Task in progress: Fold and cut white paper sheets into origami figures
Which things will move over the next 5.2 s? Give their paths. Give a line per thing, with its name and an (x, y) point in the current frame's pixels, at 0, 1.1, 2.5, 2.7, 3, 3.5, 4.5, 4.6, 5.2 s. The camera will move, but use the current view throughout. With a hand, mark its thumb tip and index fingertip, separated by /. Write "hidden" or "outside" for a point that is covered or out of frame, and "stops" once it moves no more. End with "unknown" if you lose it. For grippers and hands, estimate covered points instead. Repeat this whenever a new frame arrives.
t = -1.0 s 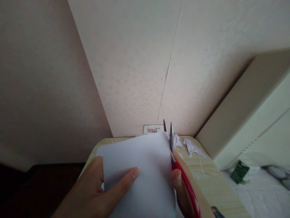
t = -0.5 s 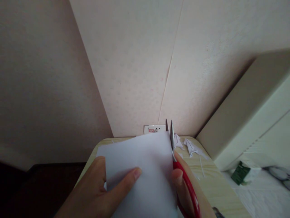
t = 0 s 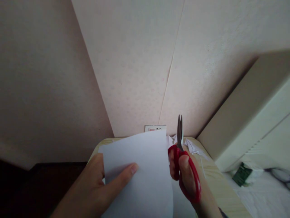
red-handled scissors: (180, 151) (175, 186) stops
white paper sheet: (140, 177) (129, 162) (149, 169) (144, 164) (142, 160) (154, 171) (158, 180) (159, 179) (148, 161)
left hand: (129, 159)/(126, 156) (122, 135)/(123, 136) (141, 142)/(143, 137) unknown
right hand: (177, 151)/(170, 163) (148, 151)/(143, 153) (164, 149)/(152, 134) (159, 155)/(141, 140) (158, 155)/(139, 139) (173, 167)/(157, 133) (178, 134)/(172, 134) (179, 132)/(173, 132) (153, 147)/(152, 153)

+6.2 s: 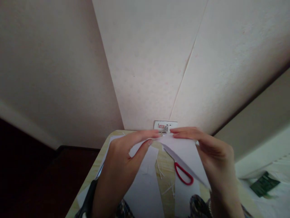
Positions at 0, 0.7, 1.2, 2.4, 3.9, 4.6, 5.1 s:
white paper sheet: (177, 148) (168, 116) (160, 161) (157, 166) (157, 173) (164, 170) (159, 169)
left hand: (151, 139)/(159, 136) (147, 138)/(151, 141) (146, 141)/(157, 141) (159, 141)/(162, 141) (155, 135)/(158, 136) (114, 119)/(121, 120) (143, 130)/(145, 133)
right hand: (180, 139)/(175, 140) (191, 142)/(183, 125) (158, 151)/(159, 154) (166, 151)/(160, 153) (169, 158)/(166, 170) (173, 150)/(171, 163) (169, 151)/(168, 165)

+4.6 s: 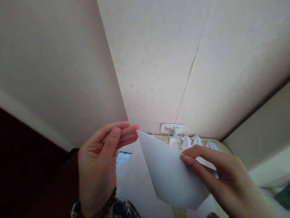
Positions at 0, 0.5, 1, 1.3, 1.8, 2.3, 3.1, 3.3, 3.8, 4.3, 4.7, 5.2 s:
white paper sheet: (174, 174) (169, 173) (170, 174) (176, 173) (177, 171) (190, 171) (194, 167) (189, 167) (182, 174) (185, 162) (187, 163) (186, 164)
left hand: (124, 124)/(130, 124) (152, 134)/(153, 137) (154, 140)/(158, 141) (171, 148)/(175, 147) (179, 156)/(177, 150) (176, 157)/(174, 155) (176, 154)/(174, 158) (171, 151)/(168, 157) (164, 149)/(166, 154) (166, 150)/(166, 156) (168, 150)/(167, 155) (163, 153)/(163, 157)
right hand: (182, 153)/(181, 168) (179, 154)/(178, 169) (176, 156)/(172, 162) (179, 153)/(181, 165) (179, 151)/(184, 164) (197, 145)/(195, 150) (202, 143)/(203, 151) (197, 144)/(198, 154) (191, 145)/(192, 154) (197, 143)/(196, 153) (200, 142)/(201, 154) (201, 143)/(200, 152)

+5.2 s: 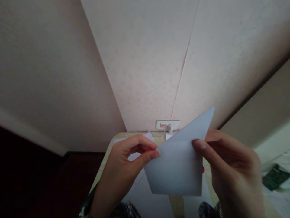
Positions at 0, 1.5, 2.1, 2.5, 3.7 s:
white paper sheet: (180, 160) (174, 146) (159, 155) (165, 164) (176, 185)
left hand: (158, 151)/(157, 156) (178, 167)/(166, 128) (141, 134)/(148, 139) (158, 144)/(160, 138) (166, 167)/(171, 174)
right hand: (194, 138)/(194, 148) (172, 145)/(172, 144) (173, 144)/(174, 153) (179, 141)/(182, 152) (183, 140)/(185, 145)

